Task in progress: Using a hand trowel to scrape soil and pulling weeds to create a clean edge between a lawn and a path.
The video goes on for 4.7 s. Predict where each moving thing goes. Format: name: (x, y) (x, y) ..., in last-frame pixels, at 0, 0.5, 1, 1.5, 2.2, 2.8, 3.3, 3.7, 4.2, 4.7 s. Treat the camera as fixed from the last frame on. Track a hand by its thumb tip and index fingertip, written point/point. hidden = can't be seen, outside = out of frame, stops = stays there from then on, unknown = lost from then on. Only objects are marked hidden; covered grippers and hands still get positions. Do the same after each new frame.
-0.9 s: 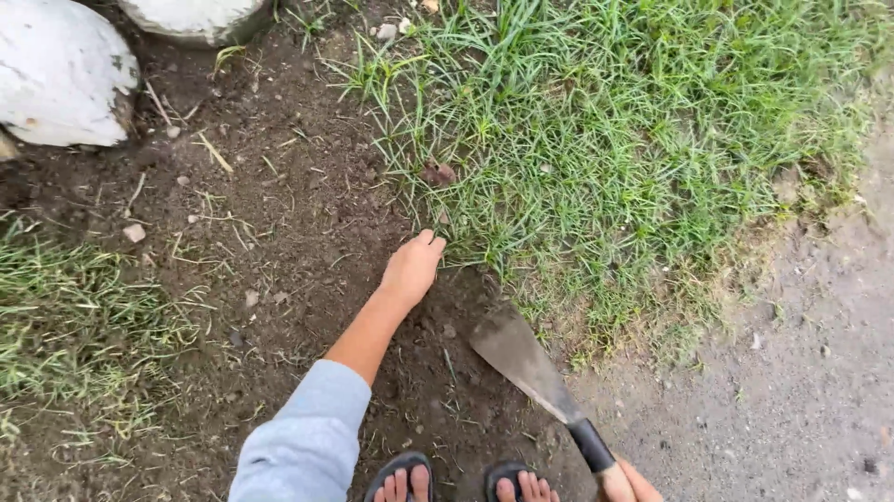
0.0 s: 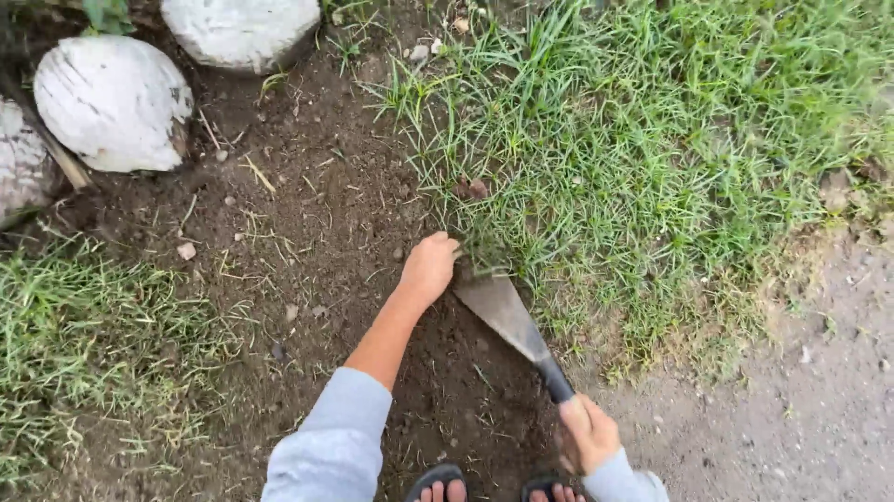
metal hand trowel with black and wooden handle: (528, 342) (519, 329) (534, 315) (531, 321) (536, 323) (537, 354) (524, 339) (516, 325) stops
left hand: (450, 249)/(454, 251) (451, 236)/(443, 243) (460, 256)/(454, 256) (457, 277)/(469, 261) (458, 244)/(458, 243) (375, 274)/(376, 285) (425, 271)/(430, 264) (442, 253)/(457, 224) (465, 277)/(447, 279) (448, 258)/(456, 240)
right hand: (560, 398)/(565, 415) (544, 370)/(550, 384) (562, 358)/(560, 359) (555, 363)/(551, 371) (563, 366)/(555, 369) (567, 403)/(567, 412) (557, 401)/(562, 420) (538, 364)/(546, 385) (546, 360)/(544, 373) (547, 361)/(545, 373)

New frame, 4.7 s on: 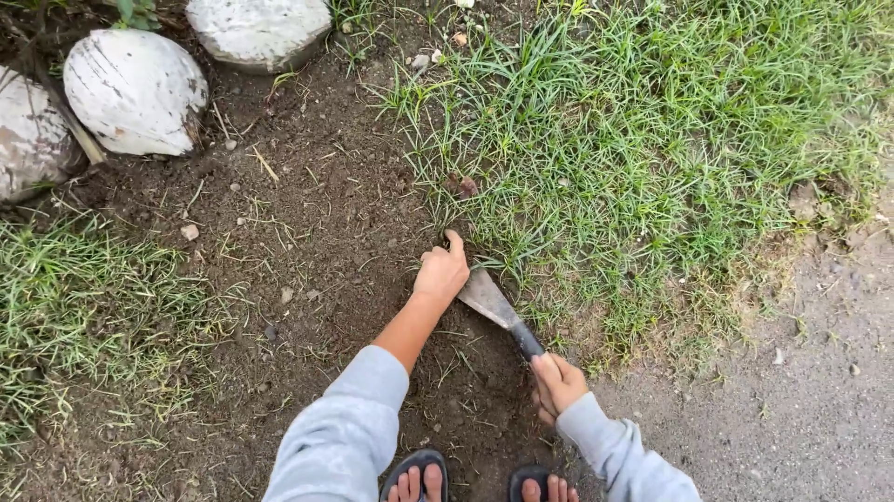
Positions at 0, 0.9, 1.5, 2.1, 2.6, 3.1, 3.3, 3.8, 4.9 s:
metal hand trowel with black and wooden handle: (510, 321) (510, 319) (515, 321) (538, 341) (546, 348) (545, 348) (545, 350) (529, 326) (562, 358)
left hand: (443, 261)/(451, 245) (441, 253)/(450, 250) (435, 248)/(429, 244) (423, 297)/(435, 282) (435, 311)/(436, 302) (418, 319)/(430, 291) (426, 314)/(437, 299) (404, 281)/(406, 281) (425, 266)/(418, 249)
right hand: (533, 360)/(531, 372) (533, 359)/(533, 374) (534, 361)/(533, 373) (585, 411)/(588, 372) (595, 418)/(590, 367) (591, 418)/(587, 367) (591, 420)/(586, 366) (587, 377)/(553, 322) (609, 392)/(594, 374)

